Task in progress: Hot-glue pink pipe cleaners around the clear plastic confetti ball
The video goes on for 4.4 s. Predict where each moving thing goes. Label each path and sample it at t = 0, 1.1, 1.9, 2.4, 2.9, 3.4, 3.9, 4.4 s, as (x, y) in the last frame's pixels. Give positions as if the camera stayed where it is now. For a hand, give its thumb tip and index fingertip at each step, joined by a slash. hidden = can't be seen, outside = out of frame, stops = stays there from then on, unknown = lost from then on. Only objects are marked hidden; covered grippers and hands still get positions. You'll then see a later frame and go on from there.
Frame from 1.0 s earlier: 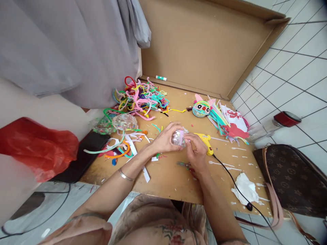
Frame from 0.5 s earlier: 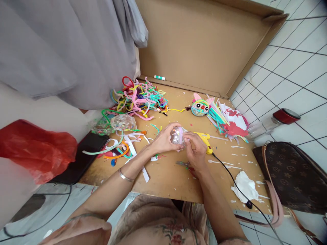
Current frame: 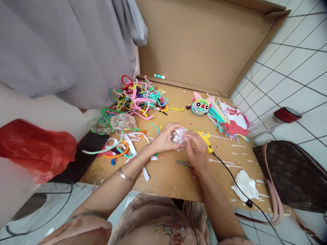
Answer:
yellow hot glue gun: (205, 139) (201, 135) (210, 129) (204, 123) (203, 127) stops
left hand: (182, 146)/(182, 129) (179, 136)/(174, 123) (179, 134)/(175, 123) (179, 136)/(176, 124) (179, 138)/(176, 124) stops
right hand: (187, 139)/(182, 137) (199, 133)/(206, 134) (208, 133)/(217, 132) (204, 129)/(208, 125) (201, 133)/(204, 129) (201, 134)/(204, 133) stops

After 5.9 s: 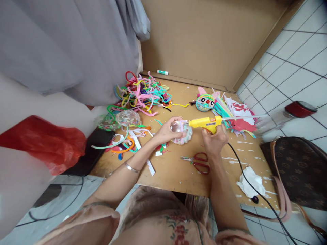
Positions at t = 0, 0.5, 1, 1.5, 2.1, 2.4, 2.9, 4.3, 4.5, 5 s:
yellow hot glue gun: (207, 122) (206, 123) (206, 122) (207, 123) (207, 122) (207, 122) (207, 122) (200, 130) (202, 132) (210, 136)
right hand: (206, 130)/(209, 130) (206, 130)/(208, 127) (206, 129)/(208, 129) (206, 129)/(209, 129) (207, 129)/(209, 131) (207, 129)/(209, 130) (207, 129)/(210, 131) (199, 125)/(194, 121) (190, 124)/(188, 124) (190, 130)/(188, 130)

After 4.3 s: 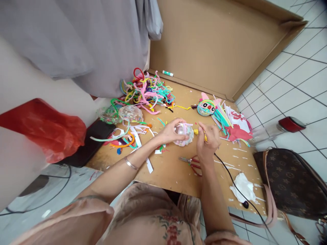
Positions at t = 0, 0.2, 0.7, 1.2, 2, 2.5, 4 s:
yellow hot glue gun: (201, 133) (204, 135) (211, 140) stops
right hand: (201, 128)/(197, 124) (194, 127)/(191, 126) (192, 132)/(190, 132) (191, 133)/(187, 134) stops

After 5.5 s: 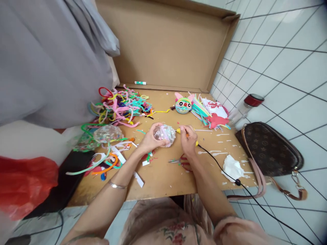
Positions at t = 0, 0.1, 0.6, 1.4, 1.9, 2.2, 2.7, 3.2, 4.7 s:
left hand: (169, 142)/(164, 126) (170, 143)/(164, 127) (172, 146)/(168, 129) (172, 148)/(169, 127) (172, 147)/(169, 130) stops
right hand: (183, 127)/(178, 129) (182, 128)/(178, 129) (172, 135)/(168, 134) stops

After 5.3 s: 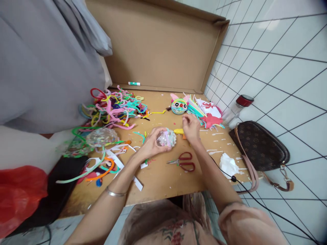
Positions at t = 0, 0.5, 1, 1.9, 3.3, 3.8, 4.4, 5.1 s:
clear plastic confetti ball: (167, 139) (167, 139) (166, 139) (165, 137) (162, 135) stops
long pink pipe cleaner: hidden hidden hidden (169, 187) (158, 182) (162, 185) (176, 152) (179, 151)
left hand: (170, 149)/(166, 131) (170, 149)/(167, 131) (170, 148)/(167, 131) (168, 147)/(165, 128) (167, 142)/(160, 127) stops
right hand: (185, 119)/(181, 118) (191, 119)/(195, 117) (203, 106)/(203, 107) (174, 143)/(170, 141) (177, 156)/(170, 156) (171, 178)/(168, 175) (183, 149)/(183, 151) (186, 134)/(193, 133)

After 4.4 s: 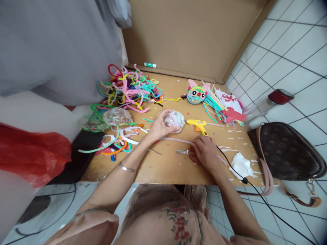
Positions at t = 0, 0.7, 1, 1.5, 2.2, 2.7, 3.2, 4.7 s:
yellow hot glue gun: (198, 125) (200, 123) (209, 106) (199, 114) (197, 115) stops
right hand: (195, 141)/(195, 144) (200, 127)/(207, 126) (201, 113)/(210, 112) (198, 120)/(202, 118) (198, 120)/(201, 120) stops

